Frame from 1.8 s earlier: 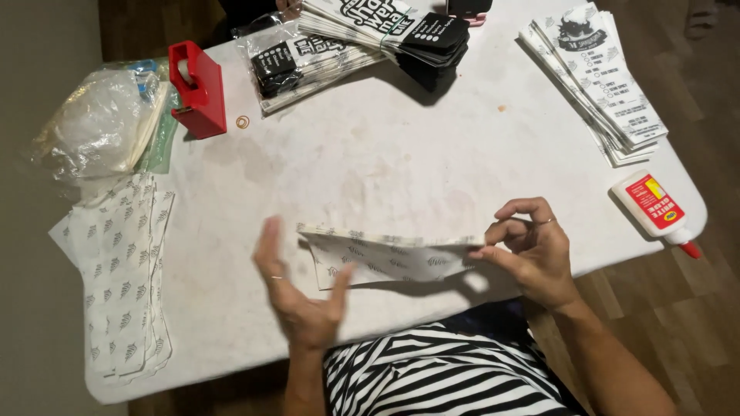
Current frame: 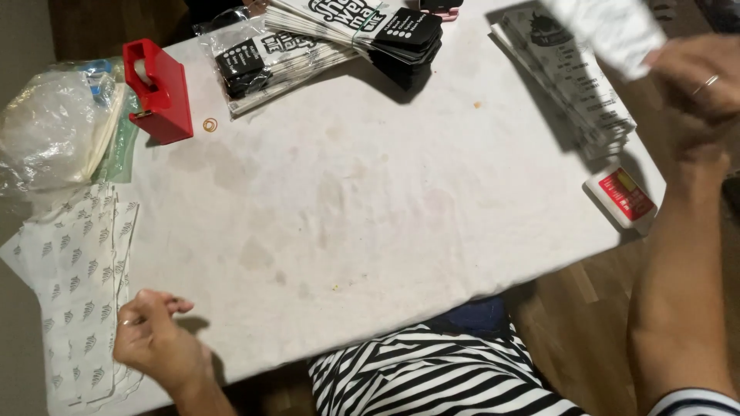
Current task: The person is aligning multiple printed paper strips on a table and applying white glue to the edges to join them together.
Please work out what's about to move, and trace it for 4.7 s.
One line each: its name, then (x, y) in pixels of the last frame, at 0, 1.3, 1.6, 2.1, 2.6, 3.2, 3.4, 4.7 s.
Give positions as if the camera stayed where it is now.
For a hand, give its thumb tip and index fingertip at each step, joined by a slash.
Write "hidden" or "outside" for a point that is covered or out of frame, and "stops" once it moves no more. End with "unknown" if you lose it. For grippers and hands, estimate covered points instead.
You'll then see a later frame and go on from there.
stack of printed paper sleeves: (601, 25) hidden hidden hidden (548, 95) stops
patterned white paper strip: hidden (216, 238) (233, 248) (255, 237) (377, 208) (378, 201) (377, 200) (372, 205)
pile of patterned paper strips: (75, 291) (131, 287) stops
left hand: (150, 287)/(165, 298) (250, 265)/(195, 264) (311, 247)/(260, 240) (275, 267)/(255, 272) (404, 238)/(360, 217) (418, 289)/(410, 289) (414, 283)/(408, 288) (405, 291)/(381, 259)
right hand: (617, 50)/(646, 68) (518, 187)/(510, 176) (417, 238)/(412, 231) (362, 269)/(357, 265) (432, 276)/(433, 267) (422, 280)/(425, 280) (423, 277)/(429, 277) (410, 258)/(424, 215)

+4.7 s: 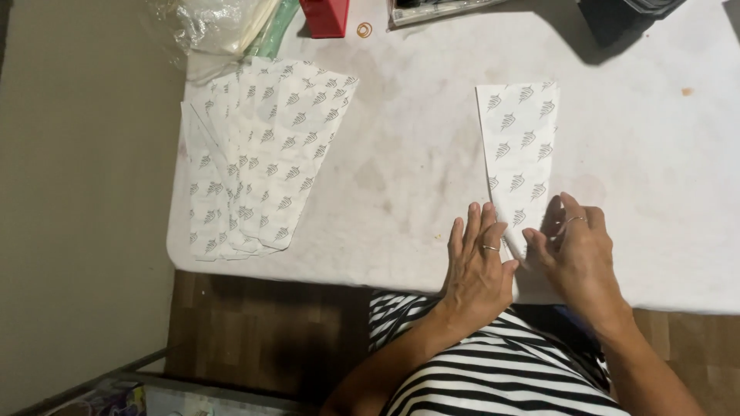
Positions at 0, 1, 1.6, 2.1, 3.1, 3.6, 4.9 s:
patterned white paper strip: (518, 164) (694, 175) (707, 172) stops
patterned white paper strip: hidden hidden (530, 170) (577, 162) (580, 163) (580, 165) (564, 163)
patterned white paper strip: hidden hidden (541, 179) (491, 161) stops
left hand: (513, 264)/(504, 224) (302, 189)/(287, 185) (512, 217)/(497, 205) (566, 283)/(563, 265) (561, 268)/(554, 266) (566, 269)/(550, 272) (556, 265)/(562, 230)
right hand: (531, 234)/(564, 195) (720, 232)/outside (552, 233)/(554, 228) (583, 262)/(585, 251) (585, 270)/(586, 270) (576, 265)/(580, 265) (570, 252)/(579, 244)

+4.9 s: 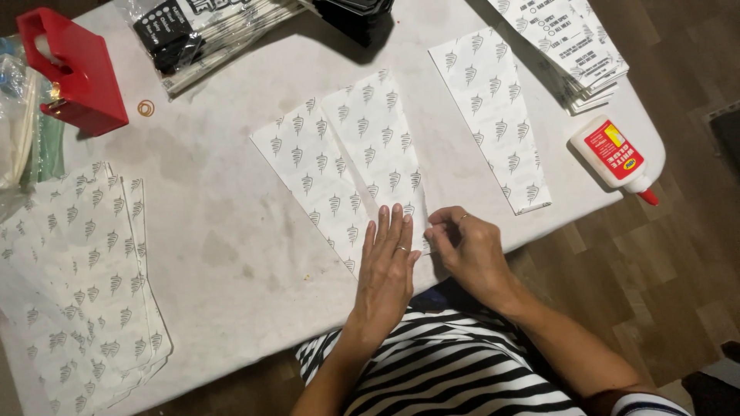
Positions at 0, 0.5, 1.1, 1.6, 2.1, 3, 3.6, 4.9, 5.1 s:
patterned white paper strip: (379, 159) (447, 132) (448, 131) (451, 129) (459, 134) stops
patterned white paper strip: (317, 185) (317, 185) (317, 185) (317, 185) (321, 184) (391, 158) (407, 154) stops
left hand: (420, 250)/(410, 217) (479, 223)/(472, 189) (468, 225)/(474, 189) (467, 225)/(475, 189) (375, 282)/(345, 250) (434, 253)/(426, 235) (450, 251)/(443, 239) (445, 240)/(436, 237) (436, 242)/(436, 235)
right hand: (427, 232)/(431, 221) (499, 198)/(502, 193) (538, 176)/(542, 170) (525, 190)/(545, 168) (395, 254)/(395, 227) (438, 209)/(445, 203) (457, 239)/(453, 235) (452, 234)/(452, 232) (456, 233)/(454, 231)

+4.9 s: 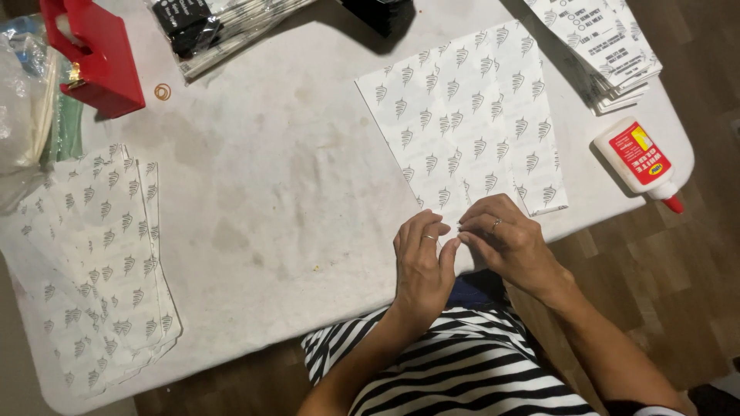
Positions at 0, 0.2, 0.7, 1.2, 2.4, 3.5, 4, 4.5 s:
patterned white paper strip: hidden hidden hidden (261, 184) (342, 171) (387, 163) stops
pile of patterned paper strips: (92, 272) (92, 272) (92, 272) (144, 259) stops
left hand: (456, 237)/(447, 234) (446, 239)/(447, 232) (155, 259)/(67, 274) (276, 218)/(224, 210) (358, 199)/(331, 202) (416, 265)/(409, 258) (417, 256)/(412, 256) (416, 250)/(412, 257)
right hand: (464, 232)/(463, 230) (468, 231)/(466, 229) (491, 225)/(466, 221) (497, 236)/(461, 224) (460, 229)/(456, 226) (425, 256)/(426, 248) (426, 247)/(430, 247) (424, 244)/(429, 245)

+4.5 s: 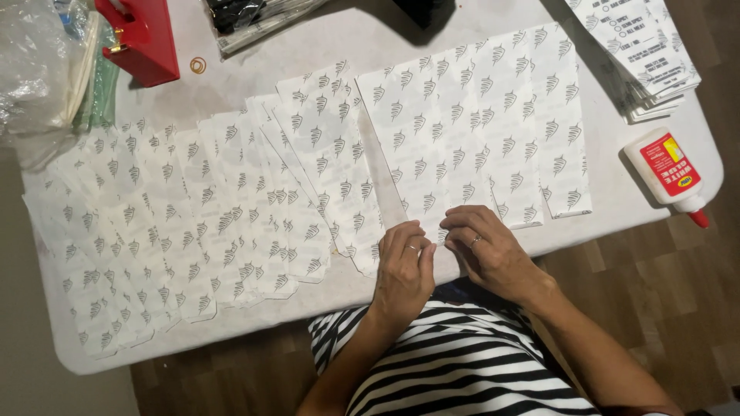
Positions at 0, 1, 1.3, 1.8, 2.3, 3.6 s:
patterned white paper strip: (335, 162) (261, 162) (221, 174) (309, 152) (355, 165) (346, 170)
left hand: (434, 243)/(428, 250) (311, 198)/(274, 178) (237, 215)/(235, 208) (349, 191)/(341, 183) (387, 221)/(377, 206) (393, 259)/(390, 248)
right hand: (443, 237)/(448, 239) (442, 237)/(442, 231) (444, 234)/(435, 230) (444, 236)/(433, 228) (444, 236)/(435, 229) (406, 251)/(398, 250)

